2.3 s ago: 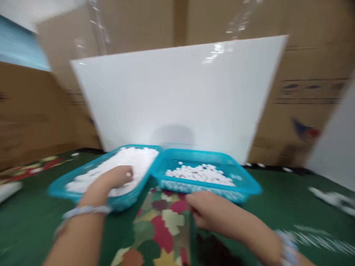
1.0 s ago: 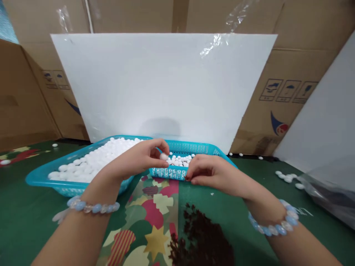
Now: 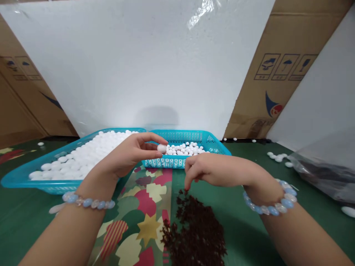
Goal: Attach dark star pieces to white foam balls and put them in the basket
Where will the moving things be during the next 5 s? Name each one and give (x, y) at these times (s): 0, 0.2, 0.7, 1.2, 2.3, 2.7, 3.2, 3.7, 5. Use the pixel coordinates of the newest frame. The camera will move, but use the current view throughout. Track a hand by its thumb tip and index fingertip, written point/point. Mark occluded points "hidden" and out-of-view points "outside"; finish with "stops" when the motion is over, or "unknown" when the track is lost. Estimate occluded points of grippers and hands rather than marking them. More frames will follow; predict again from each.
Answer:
white foam ball: (161, 149) (159, 144) (162, 142) (161, 139) (172, 145) (177, 144) (179, 139) (179, 140) (189, 153)
dark star piece: hidden hidden hidden hidden (187, 157) (191, 141) (191, 145) (189, 145) (199, 154)
left hand: (165, 154)/(166, 147) (164, 149)/(165, 142) (166, 143)/(171, 135) (165, 139)/(170, 132) (177, 148)/(176, 141) (182, 149)/(187, 142) (184, 146)/(185, 138) (185, 145)/(184, 135) (194, 162)/(184, 161)
right hand: (199, 175)/(185, 193) (205, 173)/(188, 191) (202, 178)/(188, 195) (186, 193)/(185, 197) (186, 159)/(190, 158) (193, 144)/(192, 138) (195, 147)/(197, 130) (191, 149)/(198, 124) (207, 149)/(219, 163)

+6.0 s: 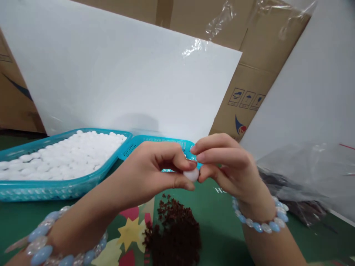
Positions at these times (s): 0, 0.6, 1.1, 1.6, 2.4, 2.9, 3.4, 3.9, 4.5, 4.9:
white foam ball: (191, 174) (179, 148) (176, 143) hidden hidden hidden hidden hidden hidden hidden
white foam ball: hidden hidden hidden hidden hidden (139, 140) (165, 140) (173, 145) (178, 154) (180, 155)
dark star piece: hidden hidden hidden hidden hidden (167, 177) (181, 155) (186, 150) (187, 157) (187, 158)
left hand: (192, 183)/(186, 183) (183, 152)/(183, 149) (138, 144)/(144, 139) unknown

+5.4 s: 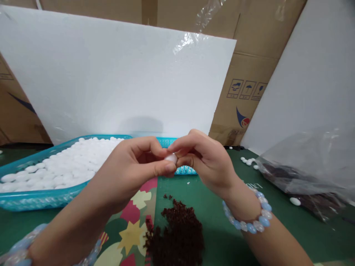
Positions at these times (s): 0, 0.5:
white foam ball: (171, 159) (165, 154)
left hand: (174, 164)/(165, 168) (131, 149)/(127, 138)
right hand: (174, 155)/(171, 158) (162, 162)/(161, 156)

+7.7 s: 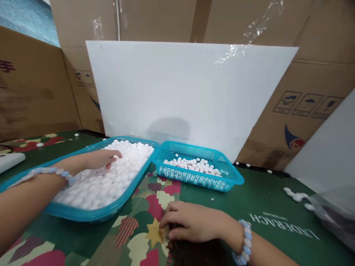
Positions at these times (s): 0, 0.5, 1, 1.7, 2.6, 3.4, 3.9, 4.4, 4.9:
white foam ball: hidden hidden hidden hidden (144, 140) (208, 141) (193, 147) (188, 150) (183, 149)
white foam ball: hidden hidden hidden hidden (151, 151) (214, 157) (212, 149) (194, 142) (186, 142)
right hand: (168, 237)/(160, 230) (197, 159)/(194, 162) (184, 156)/(184, 156) (191, 153)/(186, 155) (172, 191)/(165, 183) (212, 155)/(207, 151) (212, 153)/(214, 144) (209, 170)/(208, 157) (196, 209)/(185, 204)

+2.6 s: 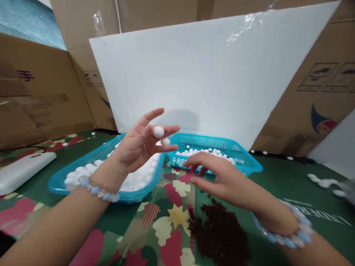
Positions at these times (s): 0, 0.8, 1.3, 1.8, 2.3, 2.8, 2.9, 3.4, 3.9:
white foam ball: (158, 132) (226, 126) (208, 135) (202, 138) (196, 138) (205, 140) (208, 140) (212, 140) hidden
white foam ball: (165, 142) (232, 143) (229, 135) (208, 130) (199, 131) (211, 134) (214, 135) (217, 133) (224, 134)
dark star piece: hidden (212, 190) (212, 190) (212, 190) hidden hidden hidden (221, 178) (258, 181)
left hand: (153, 121)/(162, 108) (227, 119)/(228, 105) (209, 130)/(215, 127) (207, 127)/(215, 127) (194, 127)/(202, 125) (209, 131)/(216, 128) (213, 133)/(219, 128) (217, 132)/(224, 128) (230, 135)/(228, 129)
right hand: (190, 178)/(182, 171) (230, 140)/(224, 137) (229, 139)/(232, 130) (225, 158)/(223, 145) (212, 195)/(200, 191) (214, 191)/(204, 193) (214, 188)/(203, 189) (224, 180)/(212, 184) (243, 189)/(242, 180)

